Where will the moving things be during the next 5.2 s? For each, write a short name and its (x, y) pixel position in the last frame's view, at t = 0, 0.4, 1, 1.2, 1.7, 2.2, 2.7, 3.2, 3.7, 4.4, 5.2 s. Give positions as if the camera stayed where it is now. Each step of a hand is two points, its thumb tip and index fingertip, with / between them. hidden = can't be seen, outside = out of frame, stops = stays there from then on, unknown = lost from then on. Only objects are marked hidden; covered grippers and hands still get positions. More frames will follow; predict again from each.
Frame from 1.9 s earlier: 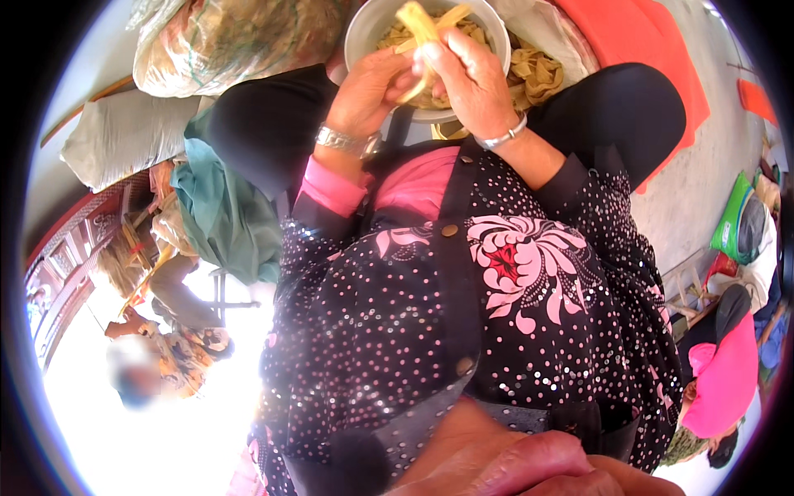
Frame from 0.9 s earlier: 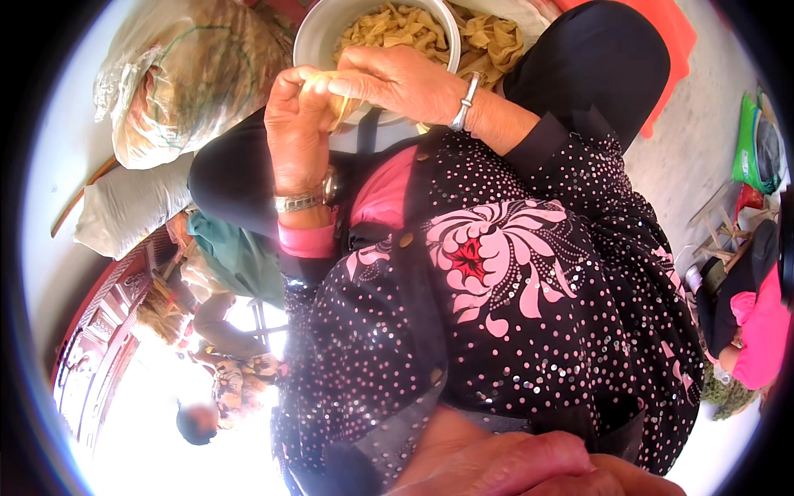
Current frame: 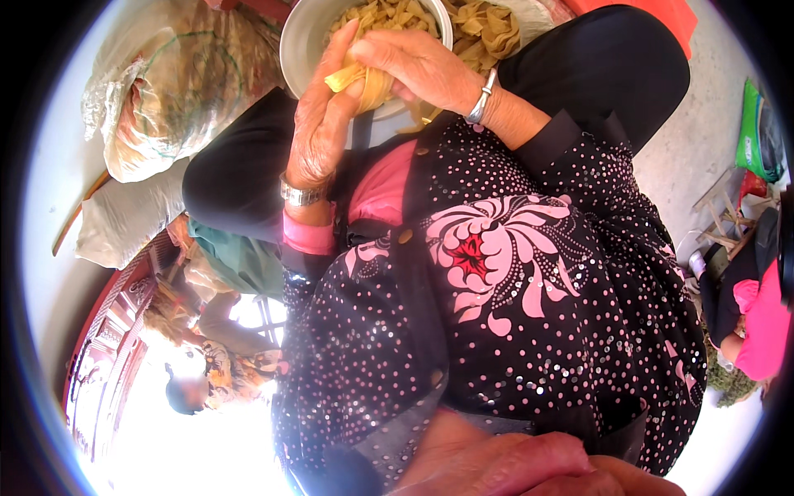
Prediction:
short yellow husk strip: (363, 83) (358, 87) (355, 87) (343, 72) (347, 73) (314, 66) hidden outside (305, 58) (320, 58) (326, 50)
left hand: (356, 83)/(351, 30) (361, 70)/(356, 36) (292, 63)/(370, 41) (255, 75)/(317, 48) (321, 59)/(354, 56) (269, 64)/(289, 60) outside outside (316, 43)/(339, 49) (294, 66)/(307, 76) (339, 69)/(341, 74)
right hand: (357, 49)/(364, 75) (353, 61)/(365, 83) (372, 52)/(383, 50) (409, 49)/(436, 50) (398, 76)/(403, 50) (365, 56)/(389, 51) unknown

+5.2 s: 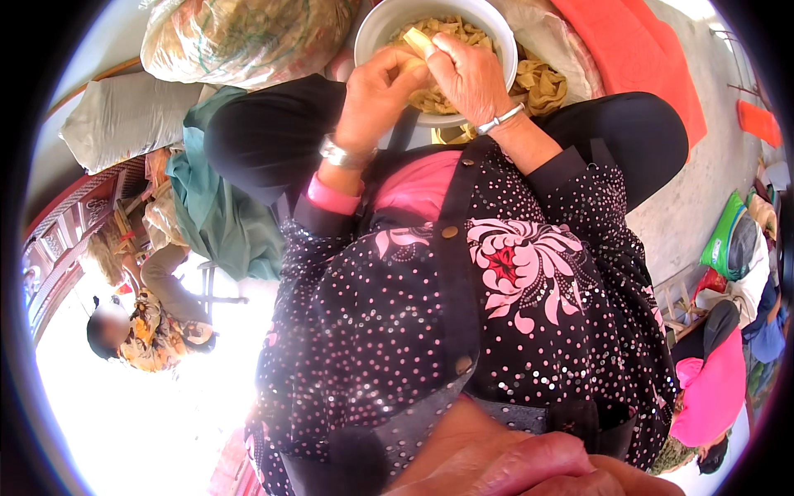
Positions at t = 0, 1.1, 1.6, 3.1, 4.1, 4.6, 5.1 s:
short yellow husk strip: (418, 47) (447, 65) (443, 70) (430, 69) (422, 82) (437, 75) (446, 70)
left hand: (421, 70)/(419, 74) (444, 59)/(449, 41) (426, 45)/(450, 49) (390, 38)/(426, 36) (395, 64)/(403, 69) (398, 63)/(413, 64) (428, 39)/(459, 46)
right hand: (431, 51)/(437, 59) (459, 39)/(435, 67) (467, 43)/(443, 48) (463, 88)/(467, 81) (464, 102)/(471, 89) (480, 86)/(483, 68) (480, 53)/(459, 39)

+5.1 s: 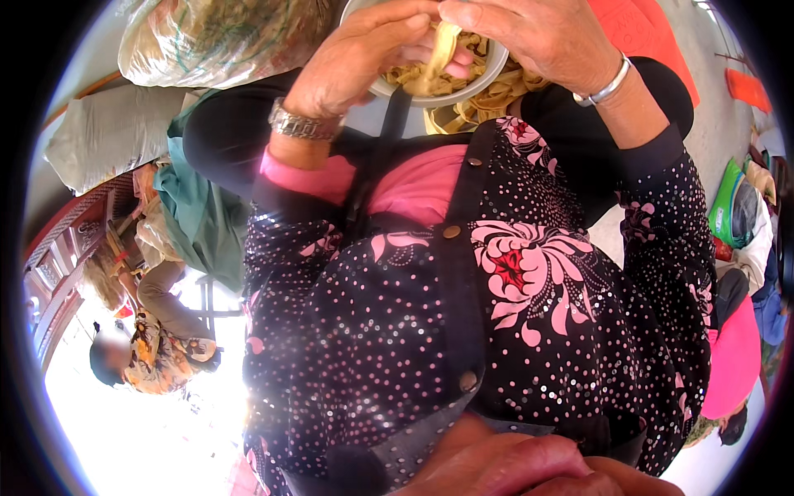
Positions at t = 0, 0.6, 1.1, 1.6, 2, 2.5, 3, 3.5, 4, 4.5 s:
short yellow husk strip: (443, 43) (438, 20) (471, 30) (446, 27) (444, 31) (455, 24) (440, 28) (447, 40) (445, 41) (436, 40)
left hand: (421, 11)/(454, 20) (434, 6)/outside (459, 28)/(472, 18) (448, 18)/(449, 11) (434, 13)/(443, 15) (443, 16)/(454, 14) (438, 30)/(444, 28) (445, 47)/(444, 38) (447, 47)/(436, 35) (444, 37)/(434, 26)
right hand: (480, 23)/(456, 8) (463, 2)/outside (463, 19)/outside (448, 36)/(443, 40) (463, 20)/(467, 20) (464, 27)/(472, 21) (461, 30)/(455, 20) (453, 42)/(449, 31) (445, 38)/(450, 38) (449, 37)/(444, 29)

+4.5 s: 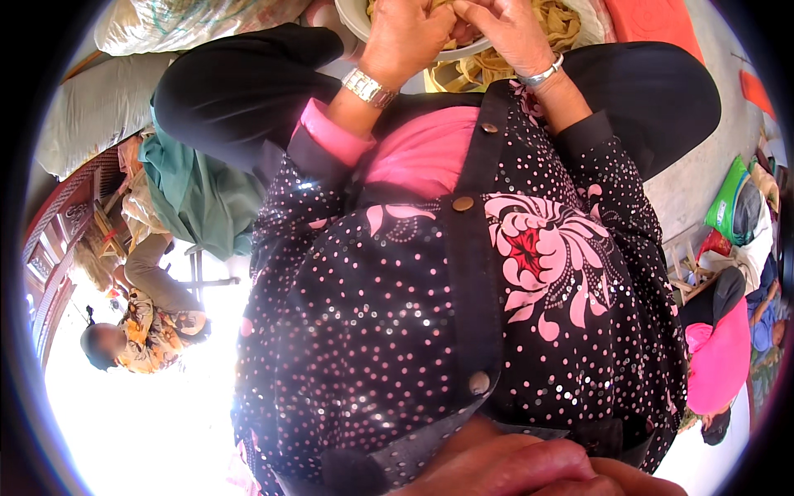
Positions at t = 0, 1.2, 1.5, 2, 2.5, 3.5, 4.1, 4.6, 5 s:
short yellow husk strip: (442, 5) (441, 0) (437, 0) (455, 21) (449, 34) (437, 24) (445, 50) (413, 83) (428, 39)
left hand: (451, 2)/outside (441, 9)/outside (432, 10)/outside (455, 19)/(457, 4) (469, 41)/(477, 31) (462, 35)/(448, 25) (429, 54)/(437, 50) (391, 94)/(404, 64) (413, 67)/(401, 20)
right hand: (457, 2)/outside (459, 6)/outside (455, 6)/outside (463, 2)/(454, 12) (463, 16)/(464, 28) (455, 13)/(467, 28) (444, 22)/(453, 59) (526, 10)/(514, 37) (480, 6)/(428, 49)

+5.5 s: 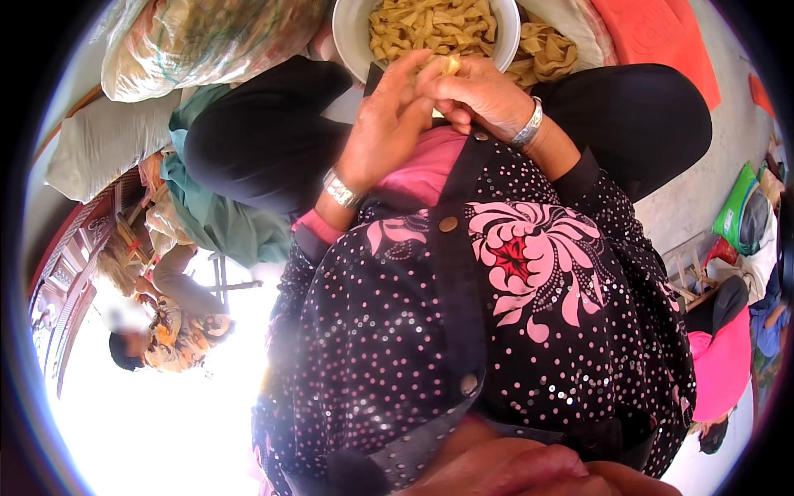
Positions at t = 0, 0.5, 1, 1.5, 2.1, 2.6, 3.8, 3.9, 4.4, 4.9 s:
short yellow husk strip: (449, 68) (456, 77) (453, 60) (444, 85) (411, 27) (424, 28) hidden hidden hidden outside
left hand: (429, 97)/(424, 57) (423, 102)/(427, 73) (423, 84)/(421, 59) (418, 92)/(415, 87) (380, 52)/(381, 55) (394, 51)/(394, 53) unknown
right hand: (429, 86)/(424, 91) (435, 87)/(436, 89) (474, 37)/(439, 61) (448, 74)/(448, 79) (522, 8)/(480, 12) unknown

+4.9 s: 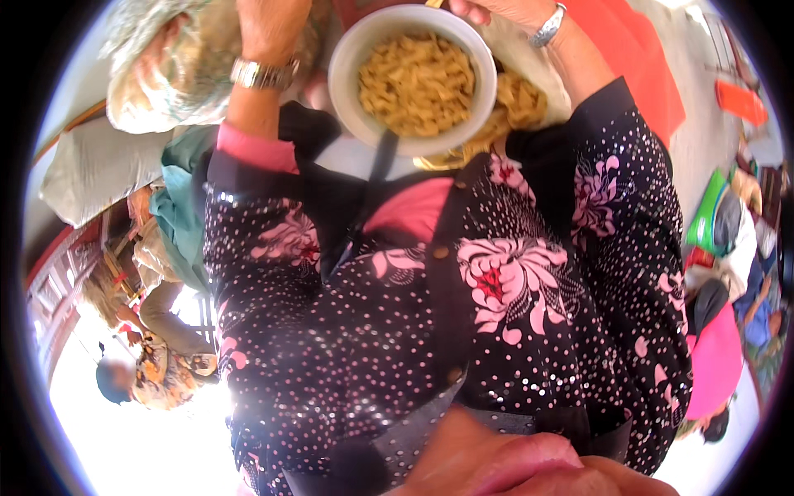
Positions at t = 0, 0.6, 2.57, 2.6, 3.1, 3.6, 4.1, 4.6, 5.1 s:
long wide yellow husk strip: hidden hidden (492, 135) (488, 136) (375, 152) (414, 59) (406, 75) (378, 105) (383, 124)
left hand: outside (407, 93)/(407, 85) (466, 110)/(483, 130) (468, 110)/(486, 130) (412, 54)/(427, 46) (398, 56)/(424, 41) (404, 45)/(426, 31) (362, 34)/(381, 16) (389, 45)/(412, 21)
right hand: outside (526, 73)/(520, 64) (475, 169)/(471, 168) (467, 176)/(464, 175) (371, 229)/(368, 217) (514, 34)/(467, 16) (555, 24)/(526, 6) (682, 84)/(669, 66) (597, 49)/(589, 43)

